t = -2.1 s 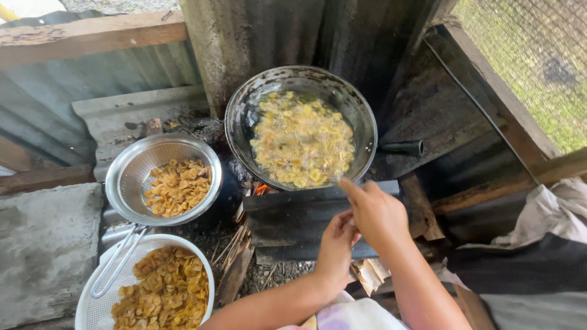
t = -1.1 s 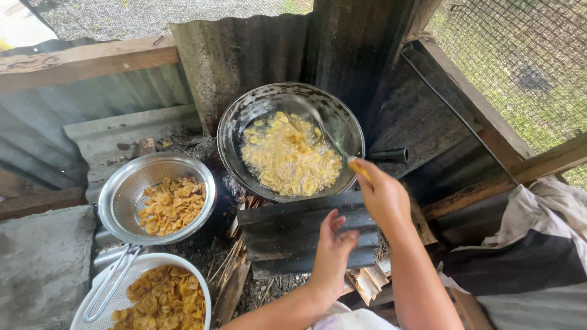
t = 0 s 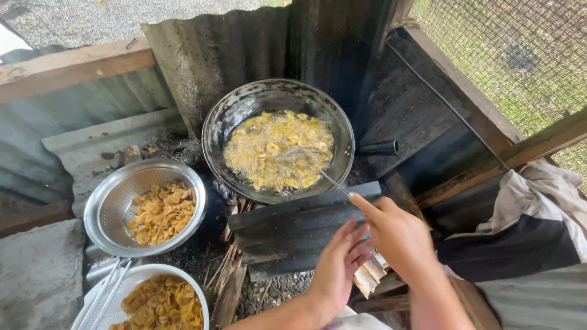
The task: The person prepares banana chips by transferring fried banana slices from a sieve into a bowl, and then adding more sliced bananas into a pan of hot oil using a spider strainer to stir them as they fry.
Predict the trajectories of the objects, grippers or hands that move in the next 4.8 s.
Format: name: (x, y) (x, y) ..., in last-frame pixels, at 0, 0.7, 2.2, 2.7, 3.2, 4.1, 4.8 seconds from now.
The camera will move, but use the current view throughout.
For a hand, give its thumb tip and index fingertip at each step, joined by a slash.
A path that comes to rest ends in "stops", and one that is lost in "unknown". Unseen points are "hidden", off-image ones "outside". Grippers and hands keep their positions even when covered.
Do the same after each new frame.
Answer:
wire spider strainer with yellow handle: (322, 172) (331, 167) (304, 181) (316, 156) (303, 162) (328, 148) (307, 142)
left hand: (348, 233)/(356, 219) (361, 249)/(359, 226) (332, 229)/(333, 214) (328, 216)/(324, 199) (325, 211)/(318, 190) (339, 224)/(333, 207) (330, 212)/(317, 194)
right hand: (373, 225)/(355, 196) (373, 213)/(362, 192) (350, 229)/(337, 206) (342, 179)/(342, 165) (320, 181)/(315, 164) (357, 192)/(353, 174) (329, 165)/(328, 152)

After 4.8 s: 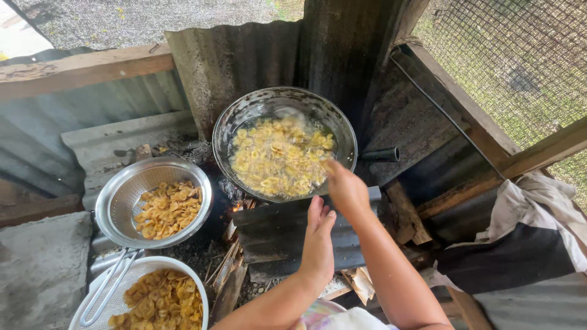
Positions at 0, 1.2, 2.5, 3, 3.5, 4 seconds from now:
wire spider strainer with yellow handle: (312, 147) (342, 177) (314, 189) (329, 172) (335, 162) (317, 177)
left hand: (332, 215)/(320, 198) (365, 233)/(364, 220) (339, 241)/(333, 224) (342, 238)/(343, 218) (343, 226)/(336, 203) (329, 224)/(326, 208)
right hand: (332, 170)/(332, 157) (385, 215)/(373, 194) (349, 228)/(339, 205) (360, 220)/(356, 201) (359, 199)/(359, 184) (351, 217)/(344, 196)

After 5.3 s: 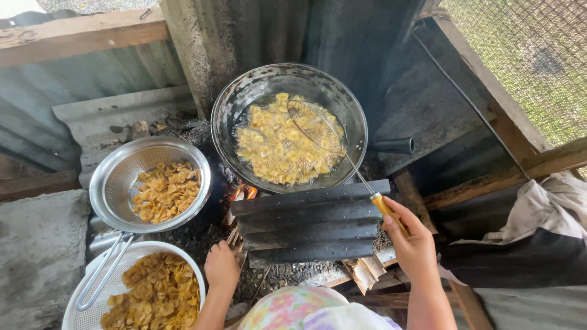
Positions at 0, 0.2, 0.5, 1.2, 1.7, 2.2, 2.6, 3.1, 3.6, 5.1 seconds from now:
wire spider strainer with yellow handle: (347, 156) (345, 153) (331, 157) (323, 168) (334, 157) (319, 152) (330, 155) (333, 163) (310, 144) (315, 148)
bundle of thin firewood sticks: (233, 241) (233, 238) (231, 227) (224, 245) stops
left hand: (237, 259)/(225, 250) (235, 255)/(227, 250) (232, 241)/(226, 239) (221, 224)/(204, 212) (321, 237)/(337, 211) (335, 216)/(344, 208) (367, 315)/(361, 311) (358, 216)/(367, 207) (336, 174)/(322, 159) (339, 184)/(326, 170)
right hand: (386, 219)/(388, 200) (385, 219)/(387, 201) (373, 218)/(374, 200) (353, 205)/(350, 186) (368, 189)/(367, 173) (347, 183)/(340, 167) (365, 193)/(358, 176) (369, 203)/(363, 186) (336, 171)/(332, 155) (333, 175)/(326, 156)

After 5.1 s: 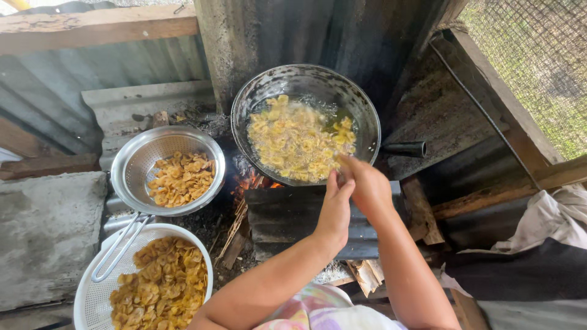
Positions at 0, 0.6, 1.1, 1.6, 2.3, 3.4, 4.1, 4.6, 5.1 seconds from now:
wire spider strainer with yellow handle: (330, 145) (350, 172) (370, 148) (344, 149) (336, 178) (337, 166) (358, 160) (360, 150) (355, 160)
left hand: (351, 180)/(338, 169) (371, 227)/(358, 210) (371, 214)/(358, 195) (361, 194)/(347, 177) (353, 219)/(358, 209) (348, 216)/(346, 210) (365, 221)/(358, 206) (378, 210)/(361, 191) (365, 214)/(352, 199)
right hand: (345, 171)/(340, 153) (393, 233)/(386, 212) (387, 187)/(389, 172) (357, 175)/(357, 159) (374, 228)/(367, 208) (363, 208)/(359, 186) (392, 205)/(386, 187) (388, 193)/(388, 175) (388, 203)/(381, 183)

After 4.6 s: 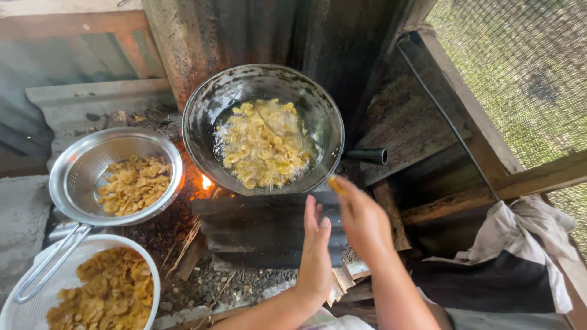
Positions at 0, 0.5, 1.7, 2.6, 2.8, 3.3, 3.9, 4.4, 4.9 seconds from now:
wire spider strainer with yellow handle: (307, 158) (299, 169) (283, 153) (269, 188) (274, 186) (289, 175) (276, 177) (265, 193) (289, 168)
left hand: (324, 220)/(312, 200) (314, 225)/(305, 208) (276, 231)/(280, 209) (289, 237)/(295, 225) (297, 246)/(303, 224) (294, 239)/(295, 215) (292, 243)/(291, 218) (297, 250)/(301, 225) (297, 246)/(298, 222)
right hand: (338, 200)/(337, 182) (335, 213)/(327, 192) (309, 191)/(310, 176) (307, 251)/(299, 224) (309, 229)/(305, 209) (309, 222)/(312, 205) (309, 234)/(306, 209) (311, 253)/(304, 229) (314, 208)/(316, 193)

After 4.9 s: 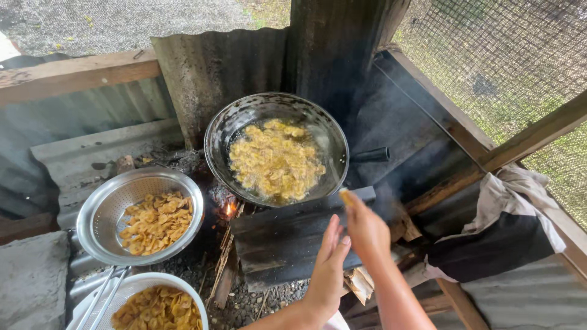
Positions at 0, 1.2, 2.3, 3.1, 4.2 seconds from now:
wire spider strainer with yellow handle: (326, 172) (313, 202) (304, 174) (318, 181) (327, 155)
left hand: (346, 238)/(337, 220) (338, 242)/(334, 229) (323, 218)/(311, 206) (345, 236)/(338, 220) (337, 216)/(325, 201)
right hand: (352, 205)/(351, 192) (356, 253)/(347, 230) (332, 209)/(324, 191) (354, 221)/(346, 203) (347, 187)/(348, 177)

